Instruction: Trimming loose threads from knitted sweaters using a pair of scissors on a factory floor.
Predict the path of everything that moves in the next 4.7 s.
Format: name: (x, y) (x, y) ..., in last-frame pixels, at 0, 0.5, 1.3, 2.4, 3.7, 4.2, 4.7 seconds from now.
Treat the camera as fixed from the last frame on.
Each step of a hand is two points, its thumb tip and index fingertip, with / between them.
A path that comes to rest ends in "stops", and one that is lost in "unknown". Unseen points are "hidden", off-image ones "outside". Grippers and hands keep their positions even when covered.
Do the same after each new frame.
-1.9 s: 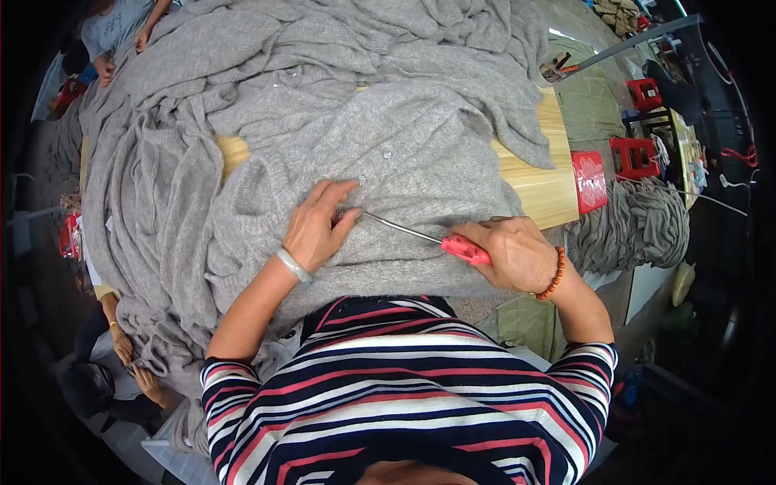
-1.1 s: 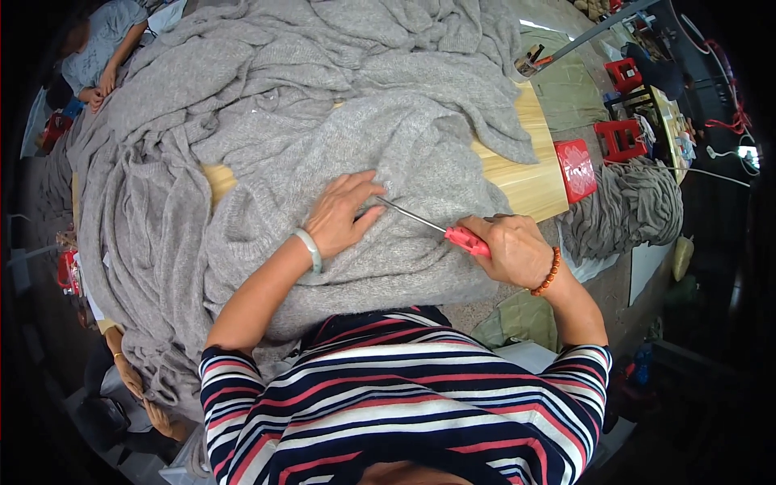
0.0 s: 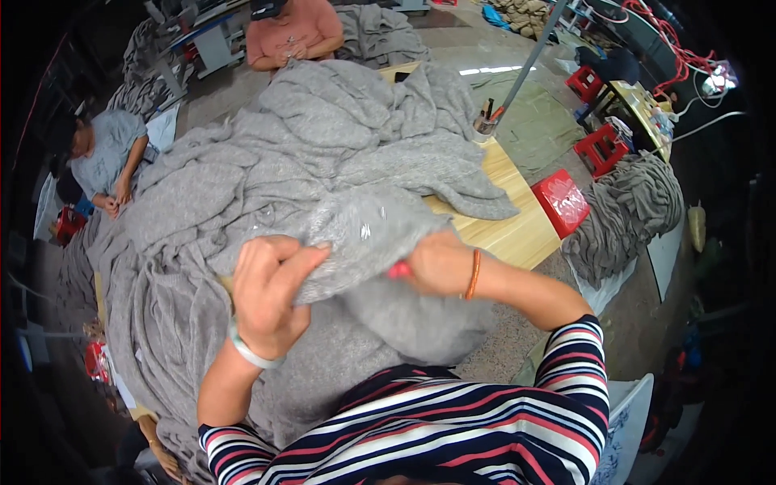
red-handled tool with long metal shaft: (399, 269) (426, 102) (431, 230) (390, 248) (477, 261) (369, 249) (415, 181)
gray knitted sweater: (382, 255) (411, 140) (399, 146) stops
gray knitted sweater: hidden (336, 242) (307, 255) (305, 278) (351, 308) (365, 320) (356, 314)
left hand: (300, 283)/(321, 249) (312, 263)/(310, 240) (281, 271)/(274, 254) (301, 315)/(292, 287) (340, 379)/(323, 340) (346, 465)/(347, 445) (280, 380)/(276, 367)
right hand: (401, 270)/(399, 260) (437, 119)/(431, 99) (443, 242)/(432, 223) (403, 262)/(387, 247) (490, 277)/(478, 260) (390, 258)/(364, 242) (425, 205)/(409, 187)

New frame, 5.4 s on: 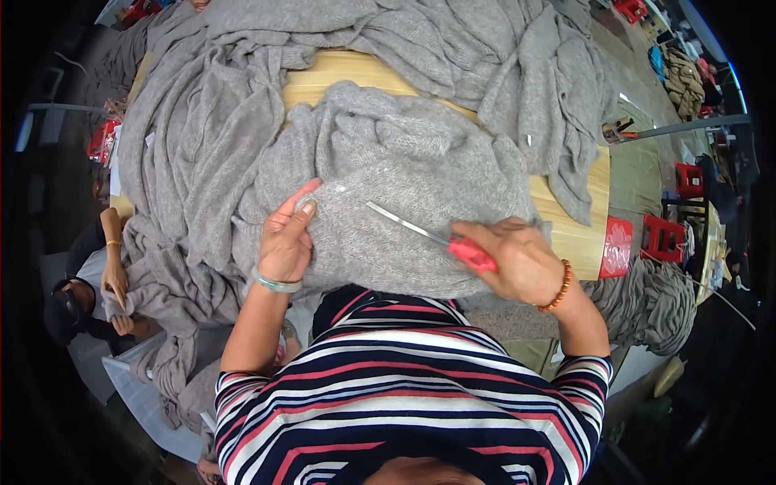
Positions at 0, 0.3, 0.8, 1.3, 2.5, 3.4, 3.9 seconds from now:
red-handled tool with long metal shaft: (453, 246) (427, 261) (443, 242) (427, 242) (423, 271) (473, 239) (469, 244)
gray knitted sweater: (400, 194) (401, 192) (401, 193) (401, 192) (398, 199) (414, 193) (416, 198)
left hand: (311, 207)/(319, 184) (309, 207)/(316, 183) (349, 204)/(352, 185) (340, 198)/(345, 191) (322, 224)/(326, 195) (382, 185)/(383, 179) (369, 197)/(382, 192)
right hand: (472, 258)/(463, 223) (454, 280)/(440, 245) (465, 263)/(453, 227) (450, 262)/(444, 228) (449, 288)/(435, 252) (491, 263)/(486, 231) (487, 269)/(480, 235)

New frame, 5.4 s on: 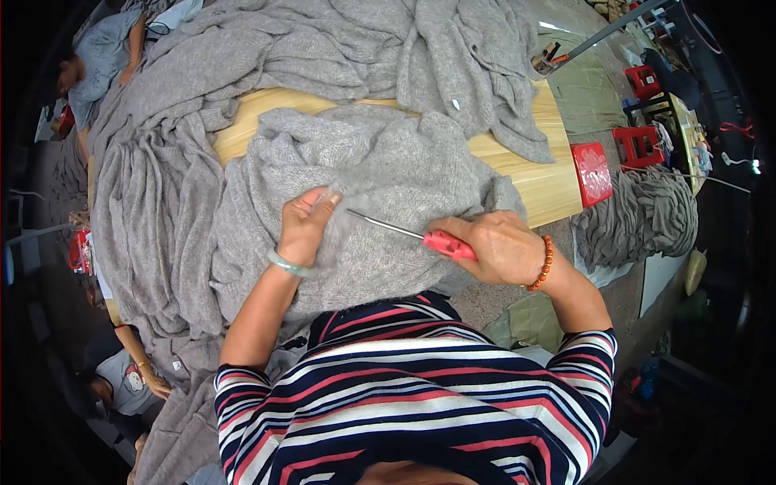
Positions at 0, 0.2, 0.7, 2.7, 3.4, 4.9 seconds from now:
red-handled tool with long metal shaft: (429, 240) (453, 194) (448, 200) (424, 249) (399, 215) (430, 198)
gray knitted sweater: (370, 200) (369, 214) (349, 203) (352, 200) (343, 200) (365, 199)
left hand: (339, 202)/(345, 198) (377, 311)/(390, 298) (246, 163)/(231, 166) (310, 231)/(317, 224) (311, 203)/(303, 185) (341, 183)/(339, 168)
right hand: (454, 249)/(440, 222) (462, 221)/(453, 191) (459, 221)/(449, 192) (457, 258)/(433, 231) (426, 226)/(410, 202) (452, 212)/(445, 190)

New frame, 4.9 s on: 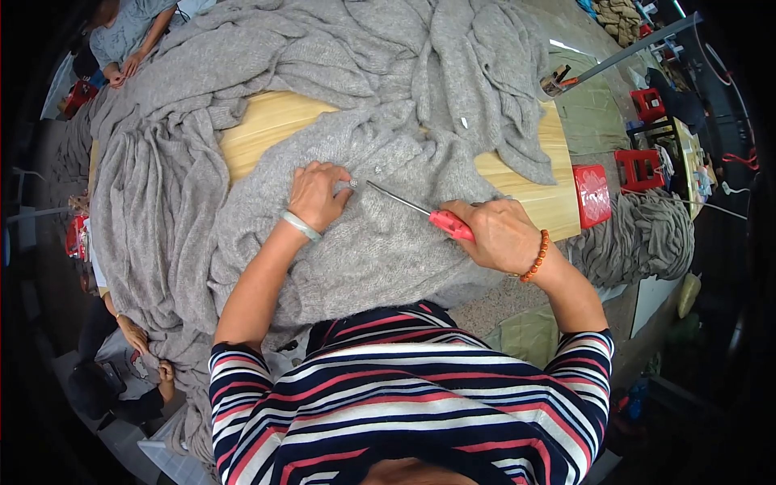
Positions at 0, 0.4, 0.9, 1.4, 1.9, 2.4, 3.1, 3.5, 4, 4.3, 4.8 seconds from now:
red-handled tool with long metal shaft: (435, 217) (426, 216) (426, 221) (437, 221) (422, 224) (428, 220) (457, 197) (472, 183) (478, 184) (458, 199) (421, 227)
gray knitted sweater: (370, 212) (368, 210) (348, 208) (354, 211) (360, 209) (358, 206) (347, 205) (287, 148) (255, 76) (249, 98) (249, 98)
gray knitted sweater: hidden hidden hidden hidden hidden hidden hidden (343, 216) (343, 216) (343, 216) (293, 238)
left hand: (347, 195)/(346, 179) (336, 182)/(336, 178) (335, 186)/(336, 184) (295, 212)/(300, 194) (349, 188)/(343, 178) (335, 185)/(333, 183) (369, 274)/(365, 234) (245, 100)/(270, 63) (204, 23)/(180, 10) (269, 214)/(259, 191) (245, 281)/(237, 264)
right hand: (456, 233)/(450, 211) (452, 233)/(449, 213) (448, 237)/(439, 214) (459, 235)/(453, 213) (449, 233)/(446, 218) (452, 233)/(448, 212) (472, 216)/(467, 194) (482, 206)/(479, 184) (486, 203)/(485, 181) (468, 218)/(463, 193) (437, 241)/(423, 216)

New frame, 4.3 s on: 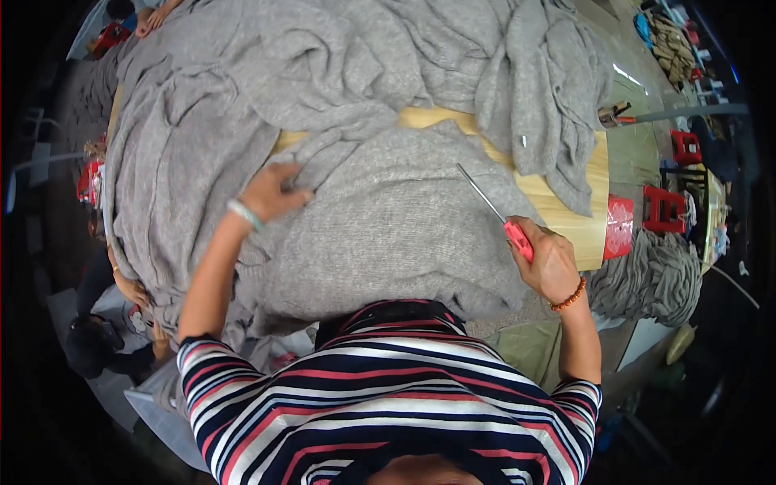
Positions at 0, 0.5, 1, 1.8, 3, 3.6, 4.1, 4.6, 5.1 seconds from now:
red-handled tool with long metal shaft: (509, 227) (464, 243) (520, 212) (494, 217) (568, 136) (426, 263) (410, 265) (408, 261) (407, 258)
gray knitted sweater: (394, 224) (338, 240) (381, 218) (416, 245) (414, 214) (393, 207) (386, 208) (388, 207) (387, 202)
left hand: (307, 197)/(298, 168) (271, 267)/(265, 248) (287, 202)/(277, 181) (159, 256)/(167, 215) (219, 184)/(233, 176) (305, 231)/(297, 218) (306, 218)/(302, 209) (318, 215)/(309, 204) (303, 215)/(299, 207)
right hand: (514, 247)/(515, 221) (476, 260)/(469, 233) (508, 240)/(519, 211) (500, 228)/(505, 205) (564, 160)/(573, 131) (445, 273)/(429, 242) (433, 280)/(412, 248) (427, 276)/(415, 248) (424, 270)/(411, 242)

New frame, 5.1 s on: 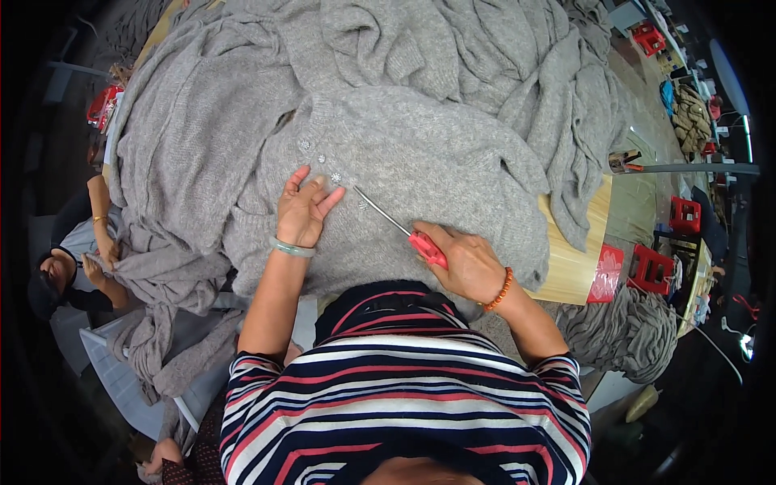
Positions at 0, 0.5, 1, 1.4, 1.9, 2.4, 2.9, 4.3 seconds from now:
red-handled tool with long metal shaft: (412, 239) (395, 207) (405, 225) (416, 238) (447, 258) (468, 213) (596, 73) (518, 203)
gray knitted sweater: (406, 179) (409, 180) (402, 183) (405, 185) (406, 183) (390, 185) (463, 179) (433, 195)
left hand: (315, 178)/(312, 170) (311, 148)/(309, 146) (326, 167)/(331, 167) (333, 175)/(336, 173) (355, 186)/(345, 196) (455, 276)/(463, 259) (394, 157)/(392, 115) (321, 199)/(320, 194)
right hand: (427, 256)/(420, 224) (410, 227)/(405, 201) (419, 245)/(415, 217) (429, 259)/(424, 228) (458, 277)/(452, 248) (466, 244)/(462, 210) (589, 96)/(599, 73) (525, 231)/(529, 200)

